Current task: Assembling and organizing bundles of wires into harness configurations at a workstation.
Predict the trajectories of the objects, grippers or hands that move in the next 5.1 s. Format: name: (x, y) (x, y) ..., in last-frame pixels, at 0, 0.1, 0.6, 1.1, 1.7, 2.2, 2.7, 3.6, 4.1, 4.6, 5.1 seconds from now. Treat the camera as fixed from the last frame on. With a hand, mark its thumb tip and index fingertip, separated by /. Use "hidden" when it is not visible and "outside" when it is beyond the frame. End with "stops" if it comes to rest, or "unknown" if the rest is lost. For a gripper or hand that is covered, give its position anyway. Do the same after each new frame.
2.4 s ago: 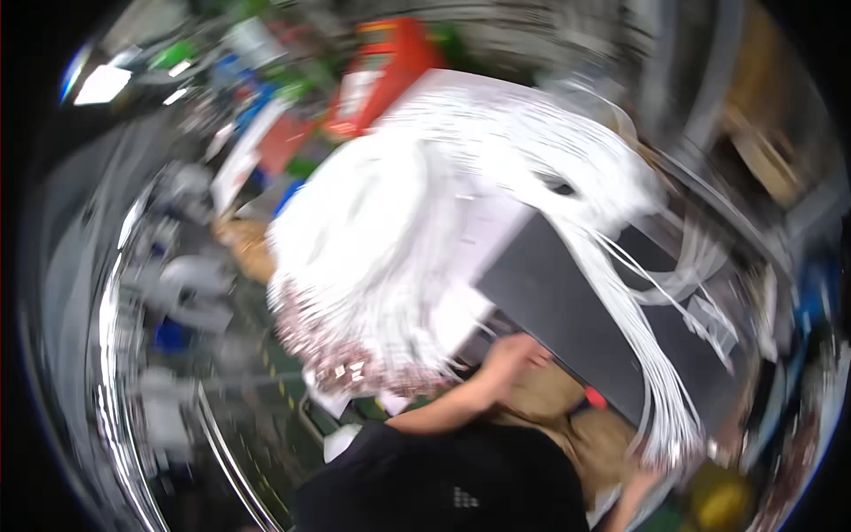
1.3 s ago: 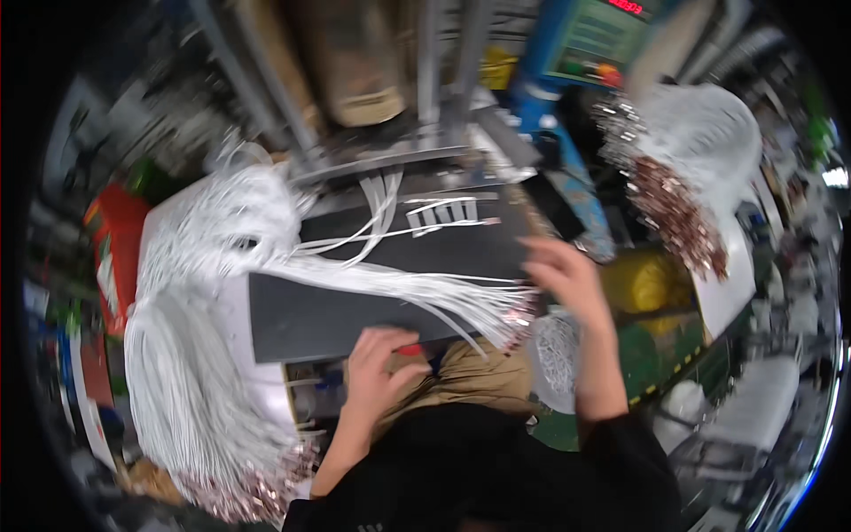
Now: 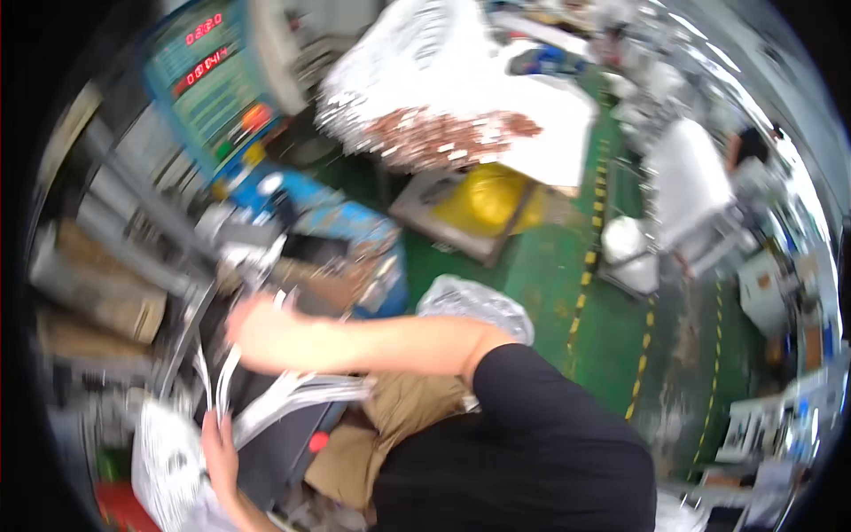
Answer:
slotted metal jig bar: (227, 338) (227, 338) (227, 338) (227, 338) (236, 333) (247, 330) (241, 325) (253, 324) (258, 332) (259, 336) (272, 346)
set of four white cables: hidden hidden hidden (286, 403) (260, 392) (272, 392) (266, 403) (273, 397) (277, 389) (281, 389) (293, 399)
left hand: (226, 416)/(223, 408) (232, 430)/(231, 425) (242, 393)/(244, 399) (298, 385)/(315, 385) (245, 347)/(256, 344) (277, 349)/(280, 354) (254, 351)/(263, 356) (264, 359)/(274, 360) (250, 356)/(263, 359) (251, 349)/(267, 355) (206, 349)/(216, 351)
right hand: (251, 346)/(255, 339) (261, 357)/(250, 343) (279, 367)/(264, 367) (268, 327)/(257, 325) (263, 312)/(249, 303) (269, 323)/(267, 324) (269, 325)/(265, 319) (272, 333)/(278, 322) (280, 340)/(280, 326) (278, 345)/(279, 332) (225, 282)/(218, 276)

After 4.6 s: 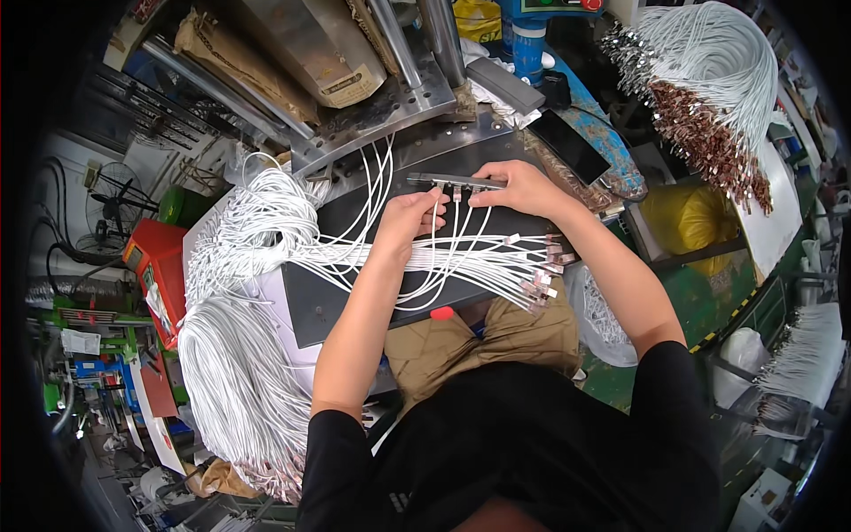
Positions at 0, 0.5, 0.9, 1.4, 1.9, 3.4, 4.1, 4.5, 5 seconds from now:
slotted metal jig bar: (457, 180) (461, 197) (461, 197) (461, 197) (456, 197) hidden hidden hidden hidden
slotted metal jig bar: hidden hidden hidden (385, 144) (464, 158) stops
set of four white cables: (376, 186) (391, 179) (387, 170) hidden hidden hidden hidden hidden hidden
set of four white cables: (449, 243) (456, 261) (456, 261) (456, 261) (461, 244) (399, 183) (394, 178) stops
white plastic sprue: hidden hidden hidden (416, 120) (471, 159) stops
left hand: (438, 186)/(446, 201) (385, 155)/(390, 164) (396, 176)/(404, 188) (235, 244)/(245, 270) (470, 268)/(470, 250) (380, 125)/(370, 104) (373, 335)/(386, 337) (360, 339)/(368, 337) (356, 336)/(370, 333)
right hand: (473, 201)/(476, 189) (442, 110)/(437, 101) (401, 76)/(404, 71) (398, 110)/(405, 103) (501, 173)/(497, 159) (394, 118)/(395, 102) (559, 292)/(558, 290) (549, 299)/(558, 266) (550, 288)/(545, 273)

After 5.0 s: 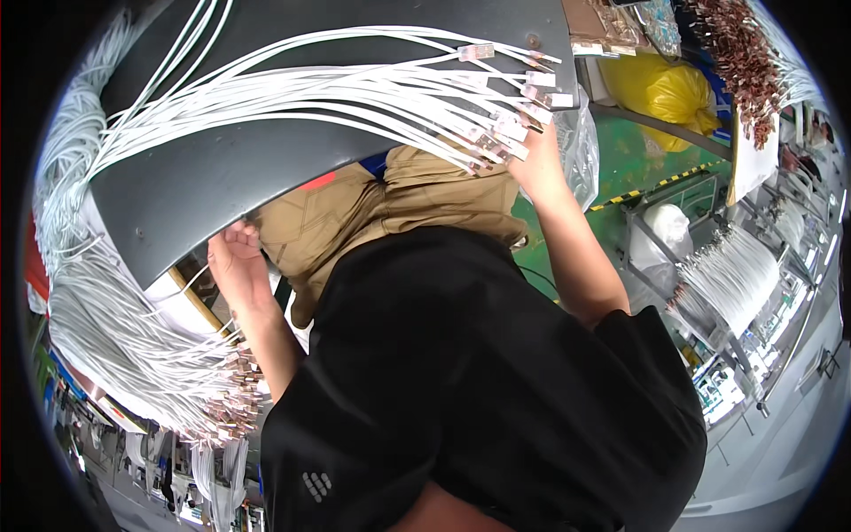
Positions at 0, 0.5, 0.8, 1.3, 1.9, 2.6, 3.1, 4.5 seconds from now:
loose bundle of white cables: (339, 90) (339, 90) (339, 90) (301, 27) (269, 54) (308, 48) (306, 94) (306, 94)
set of four white cables: hidden hidden hidden hidden hidden hidden (259, 181) (291, 85)
left hand: (208, 225)/(226, 213) (373, 150)/(318, 78) (348, 71)/(356, 3) (135, 107)/(129, 102) (183, 100)/(189, 89) (175, 48)/(182, 83) (349, 55)/(366, 59) outside
right hand: (495, 125)/(488, 100) outside outside (573, 128)/(571, 129) (299, 70)/(300, 16) outside (275, 35)/(266, 27) outside

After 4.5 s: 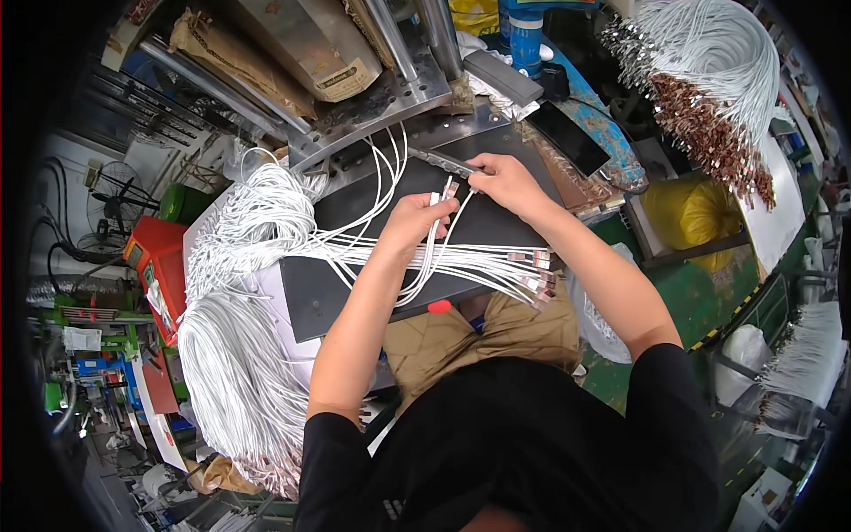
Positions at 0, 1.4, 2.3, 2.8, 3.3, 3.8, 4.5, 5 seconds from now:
slotted metal jig bar: hidden hidden hidden hidden (393, 138) (449, 146) stops
slotted metal jig bar: (444, 161) (452, 185) (455, 199) (455, 199) (455, 199) (413, 179) hidden hidden
set of four white cables: (386, 180) (386, 180) (376, 153) (350, 149) hidden hidden hidden hidden
set of four white cables: (431, 250) (442, 251) (456, 260) (456, 260) (456, 260) (432, 225) (394, 173) (390, 179)
white plastic sprue: hidden hidden hidden hidden (403, 146) (426, 163) stops
left hand: (454, 200)/(457, 205) (436, 203)/(440, 218) (401, 156)/(412, 170) (390, 167)/(401, 179) (394, 242)/(393, 232) (457, 246)/(446, 247) (402, 129)/(395, 142) (369, 126)/(360, 105)
right hand: (470, 180)/(466, 172) (470, 204)/(474, 191) (415, 73)/(411, 59) (402, 64)/(400, 44) (430, 124)/(431, 109) (466, 161)/(461, 150) (402, 58)/(402, 59) (372, 123)/(375, 102)

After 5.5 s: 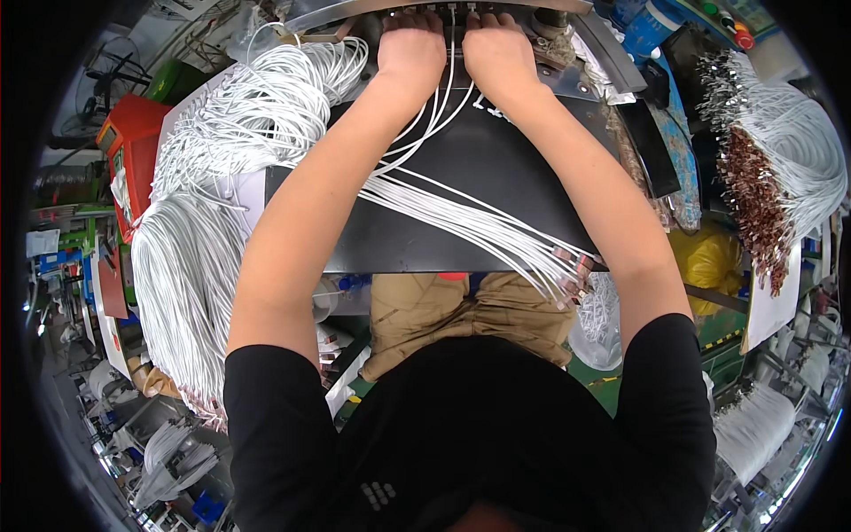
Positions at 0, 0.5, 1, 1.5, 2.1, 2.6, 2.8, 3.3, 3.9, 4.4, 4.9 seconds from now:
loose bundle of white cables: (452, 219) (452, 219) (452, 219) (452, 219) (452, 219) (475, 184) (468, 176) (493, 171) (485, 179) (486, 206) (486, 206)
white plastic sprue: (489, 106) (489, 106) (489, 106) (489, 106) (489, 106) (688, 292) (595, 307) hidden hidden hidden hidden
left hand: (427, 41)/(423, 15) (419, 203)/(430, 216) (357, 265)/(375, 275) (367, 267)/(386, 274) (487, 266)/(483, 218) (378, 177)/(385, 146) (356, 159)/(349, 147) (466, 150)/(462, 144) (481, 144)/(459, 149) (490, 207)/(496, 222) (504, 181)/(519, 191)
right hand: (478, 43)/(477, 24) (673, 155)/(663, 138) (564, 285)/(567, 267) (580, 292)/(577, 276) (608, 180)/(605, 155) (690, 295)/(682, 287) (600, 293)/(599, 293) (553, 187)/(555, 136) (551, 161)/(547, 145) (521, 140)/(502, 129) (533, 152)/(523, 141)

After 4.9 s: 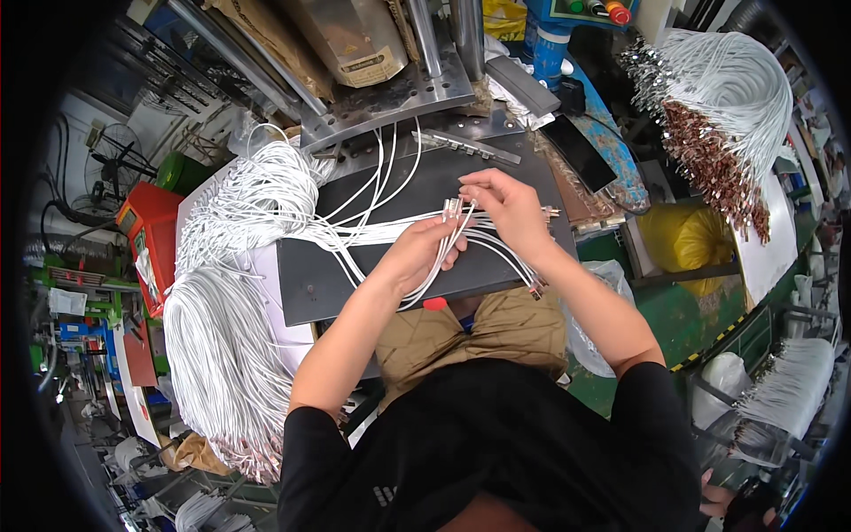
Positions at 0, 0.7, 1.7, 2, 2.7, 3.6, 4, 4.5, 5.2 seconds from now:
slotted metal jig bar: (467, 146) (467, 146) (463, 154) (457, 169) (466, 162) (469, 165) (466, 184) (459, 188) (459, 188)
set of four white cables: (387, 174) (387, 174) (387, 174) (387, 174) (387, 174) (387, 174) (387, 174) (380, 149) hidden
set of four white cables: (441, 253) (433, 229) (444, 240) (447, 240) (445, 238) (450, 234) (456, 247) stops
left hand: (457, 218)/(473, 223) (441, 170)/(452, 169) (467, 191)/(471, 199) (471, 197)/(473, 203) (453, 187)/(461, 198) (439, 186)/(442, 201) (435, 193)/(423, 201) (390, 147)/(402, 159) (358, 222)/(355, 227)
right hand: (474, 189)/(466, 183) (490, 191)/(489, 181) (485, 171)/(478, 163) (479, 184)/(479, 170) (479, 187)/(482, 172) (484, 188)/(485, 173) (490, 184)/(494, 175) (415, 64)/(418, 51) (447, 134)/(450, 115)

